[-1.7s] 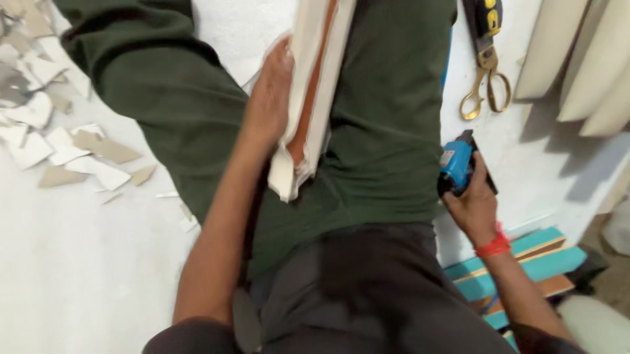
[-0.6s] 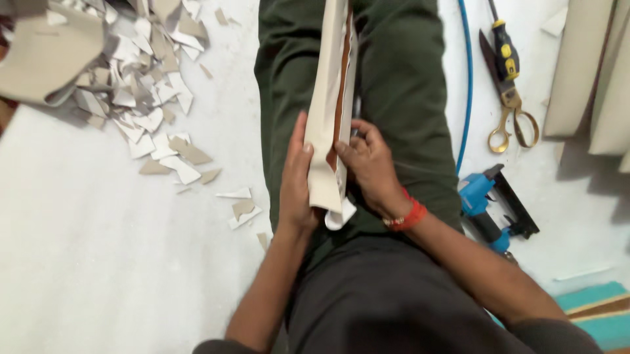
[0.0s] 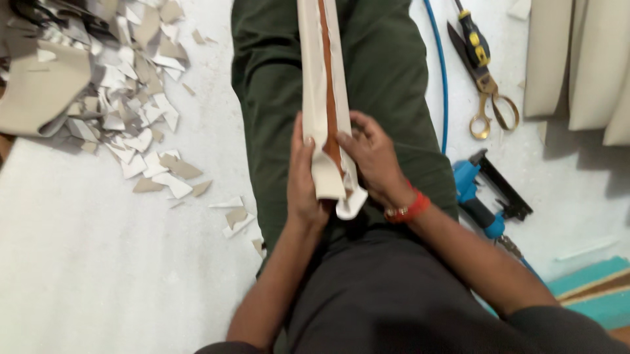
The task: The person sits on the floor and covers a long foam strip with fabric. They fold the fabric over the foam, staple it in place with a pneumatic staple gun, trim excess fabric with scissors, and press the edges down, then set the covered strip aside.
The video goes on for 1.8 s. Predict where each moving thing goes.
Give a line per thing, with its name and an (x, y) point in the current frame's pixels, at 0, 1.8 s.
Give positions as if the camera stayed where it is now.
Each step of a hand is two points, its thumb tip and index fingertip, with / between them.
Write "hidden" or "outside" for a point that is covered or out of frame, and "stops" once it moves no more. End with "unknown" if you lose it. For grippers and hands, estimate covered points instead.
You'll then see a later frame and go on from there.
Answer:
cream fabric-covered foam strip: (325, 98) (348, 160)
left hand: (306, 138)/(306, 110) (334, 114)/(330, 116)
right hand: (339, 132)/(341, 113) (369, 145)/(347, 155)

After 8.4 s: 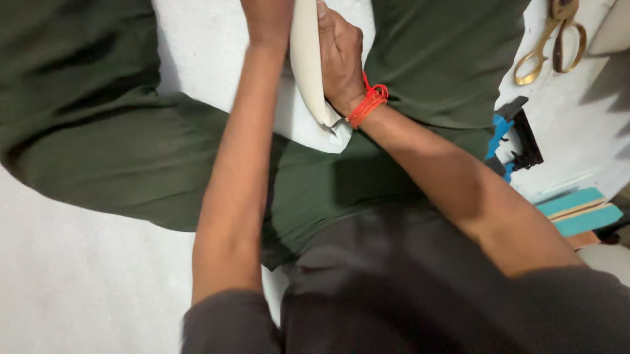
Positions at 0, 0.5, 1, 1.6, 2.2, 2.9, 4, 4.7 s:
cream fabric-covered foam strip: (307, 49) (298, 35) (277, 28) (349, 52) (363, 71) (360, 62) (354, 70) (242, 46)
blue pneumatic staple gun: (514, 140) (514, 140) (514, 140) (505, 128) (436, 159) (433, 135) (602, 94) (504, 121)
right hand: (324, 6)/(307, 37) outside/(302, 23) (307, 43)/(319, 21) (480, 161)/(513, 115) (472, 177)/(433, 134) (453, 158)/(427, 118) (553, 144)/(563, 124) (499, 142)/(555, 106)

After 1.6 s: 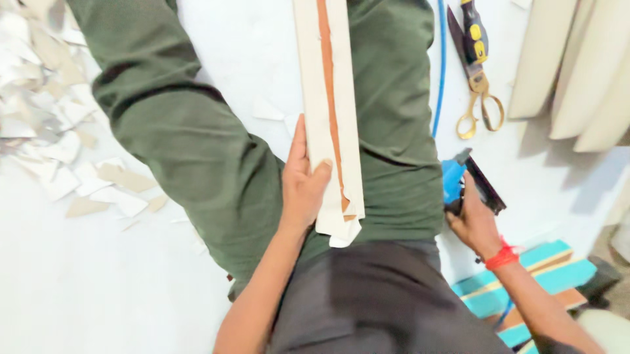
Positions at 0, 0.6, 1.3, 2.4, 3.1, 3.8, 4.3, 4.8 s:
cream fabric-covered foam strip: (329, 108) (340, 124) (338, 118) (333, 121) (251, 93) (260, 102) (254, 109) (261, 106)
blue pneumatic staple gun: (467, 185) (400, 190) (394, 166) (520, 145) (456, 168) stops
left hand: (324, 166)/(301, 116) (341, 178)/(315, 132) (336, 181)/(314, 134) (328, 170)/(305, 121) (234, 115)/(225, 50) (194, 153)/(217, 131) (268, 220)/(226, 199) (261, 210)/(242, 199)
right hand: (450, 215)/(470, 173) (430, 202)/(395, 168) (410, 182)/(387, 152) (495, 184)/(500, 169) (459, 191)/(496, 161) (276, 175)/(271, 191) (271, 199)/(283, 210) (285, 187)/(299, 202)

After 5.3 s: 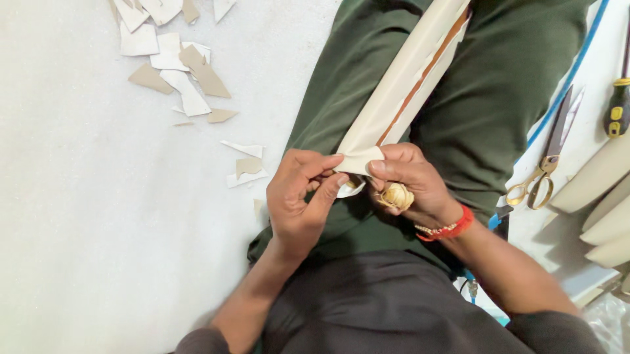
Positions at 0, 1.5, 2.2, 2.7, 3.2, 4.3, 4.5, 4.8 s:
cream fabric-covered foam strip: (408, 83) (405, 85) (402, 54) (401, 63) (398, 62) (398, 85) stops
left hand: (341, 178)/(336, 160) (346, 176)/(337, 139) (324, 158)/(321, 132) (324, 162)/(319, 128) (328, 152)/(325, 123) (337, 167)/(340, 143) (340, 165)/(344, 143) (342, 161)/(343, 135)
right hand: (374, 160)/(379, 183) (361, 171)/(366, 194) (342, 152)/(346, 179) (346, 153)/(349, 179) (342, 152)/(342, 172) (346, 171)/(357, 179) (350, 170)/(354, 174) (349, 165)/(353, 169)

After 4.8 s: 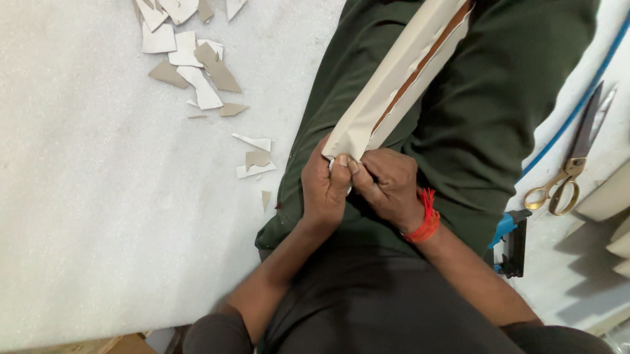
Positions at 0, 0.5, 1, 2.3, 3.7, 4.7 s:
blue pneumatic staple gun: (510, 240) (510, 240) (576, 257) (428, 216) (518, 188) (518, 188)
left hand: (341, 157)/(345, 131) (347, 155)/(351, 132) (348, 158)/(352, 132) (352, 162)/(348, 128) (344, 162)/(342, 113) (360, 152)/(354, 109)
right hand: (347, 161)/(352, 165) (475, 265)/(501, 248) (539, 272)/(545, 271) (435, 249)/(446, 213) (360, 157)/(353, 162) (486, 216)/(547, 201)

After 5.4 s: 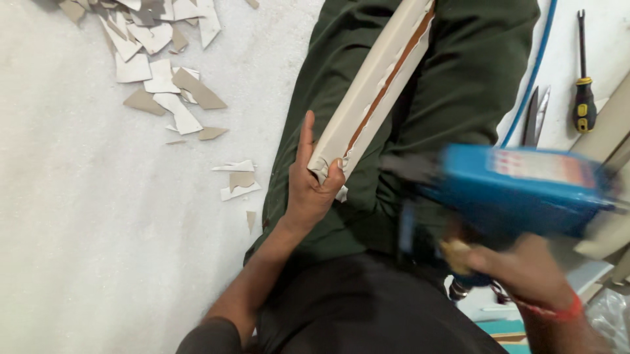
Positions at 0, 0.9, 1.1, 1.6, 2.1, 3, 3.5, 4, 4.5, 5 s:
cream fabric-covered foam strip: (376, 87) (377, 93) (376, 91) (379, 89) (380, 82) (382, 85) (381, 87) (380, 86) (363, 90) (349, 85)
blue pneumatic staple gun: (507, 197) (402, 195) (407, 196) (404, 180) (417, 178) (415, 176) (401, 182) (409, 161) (508, 214) (461, 242)
left hand: (338, 163)/(307, 113) (338, 173)/(300, 121) (342, 168)/(300, 118) (340, 175)/(307, 121) (336, 170)/(338, 111) (337, 166)/(348, 113) (338, 167)/(341, 111) (333, 169)/(311, 95) (319, 157)/(313, 106) (310, 147)/(300, 91)
right hand: (446, 247)/(450, 221) (404, 237)/(395, 216) (422, 241)/(408, 212) (403, 224)/(400, 191) (417, 225)/(409, 192) (413, 223)/(407, 189) (399, 227)/(395, 196) (410, 209)/(406, 181) (477, 237)/(494, 224) (429, 256)/(476, 236)

